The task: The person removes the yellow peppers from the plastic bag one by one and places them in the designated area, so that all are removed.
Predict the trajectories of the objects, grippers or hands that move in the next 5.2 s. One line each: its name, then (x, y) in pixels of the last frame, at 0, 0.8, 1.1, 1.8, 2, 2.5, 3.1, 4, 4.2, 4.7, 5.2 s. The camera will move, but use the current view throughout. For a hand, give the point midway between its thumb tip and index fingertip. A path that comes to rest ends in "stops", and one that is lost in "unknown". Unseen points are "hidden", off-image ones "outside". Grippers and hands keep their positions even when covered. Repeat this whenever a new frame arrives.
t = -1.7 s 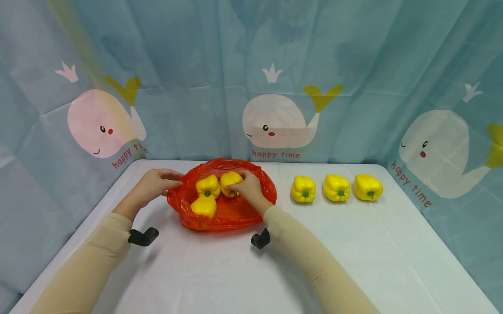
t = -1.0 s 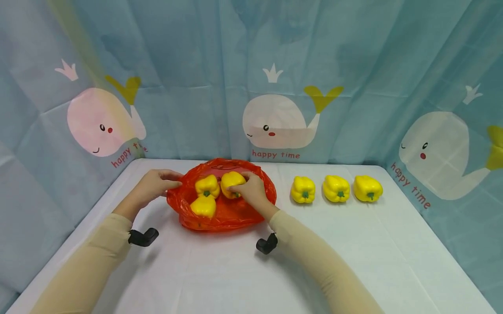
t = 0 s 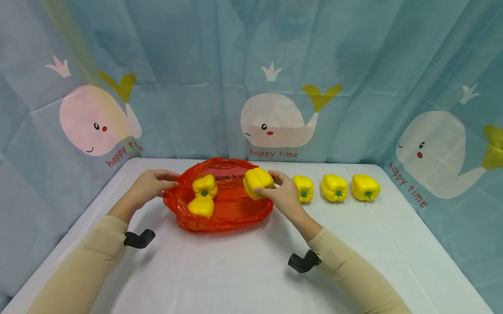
yellow bell pepper: (258, 183) (286, 197) (297, 205) (307, 217) stops
right hand: (257, 180) (289, 195) (300, 204) (310, 217) stops

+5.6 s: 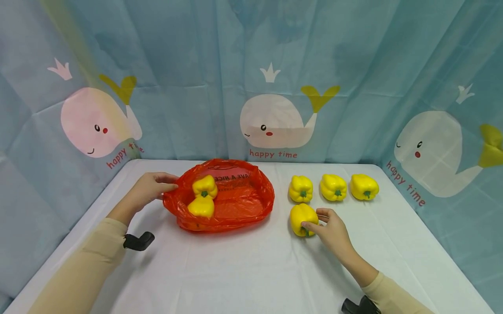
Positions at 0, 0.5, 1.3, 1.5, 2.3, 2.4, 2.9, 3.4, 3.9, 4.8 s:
yellow bell pepper: (201, 207) (201, 207) (201, 207) (201, 207) (201, 207) (202, 208) (201, 208) (202, 207) (211, 203) (250, 188)
right hand: (307, 219) (289, 196) (220, 193) (212, 197) (203, 201) (201, 202) (197, 204) (199, 204) (209, 196) (249, 184)

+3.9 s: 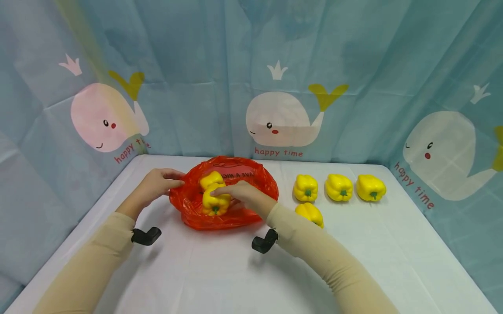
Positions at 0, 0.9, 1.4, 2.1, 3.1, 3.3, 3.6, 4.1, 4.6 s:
yellow bell pepper: (215, 201) (254, 187) (274, 187) (299, 188) (331, 198) (337, 201) (343, 207) (347, 216) (350, 219)
right hand: (213, 193) (253, 183) (272, 185) (297, 185) (330, 195) (337, 197) (343, 203) (346, 213) (349, 215)

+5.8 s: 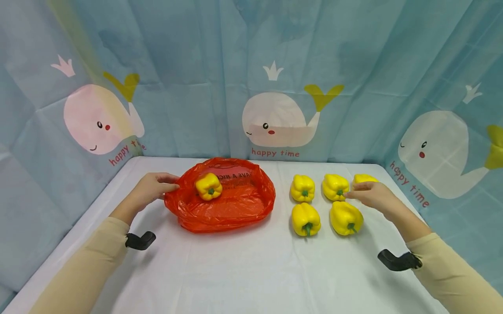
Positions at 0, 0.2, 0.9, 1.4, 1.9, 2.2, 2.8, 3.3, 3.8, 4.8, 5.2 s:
yellow bell pepper: (209, 186) (209, 186) (209, 186) (209, 186) (208, 187) (207, 186) (207, 186) (213, 185) (239, 180) (274, 179) (292, 179)
right hand: (346, 192) (325, 181) (251, 179) (221, 182) (207, 179) (203, 180) (201, 182) (208, 180) (236, 176) (272, 175) (292, 175)

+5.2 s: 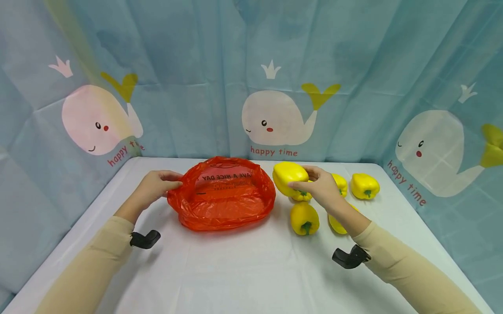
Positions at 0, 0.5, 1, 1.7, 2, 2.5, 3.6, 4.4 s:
yellow bell pepper: (291, 179) (313, 180) (339, 182) (367, 190) (374, 194) (380, 207) (381, 215) hidden
right hand: (291, 175) (315, 175) (343, 178) (373, 186) (383, 193) (389, 205) (389, 211) unknown

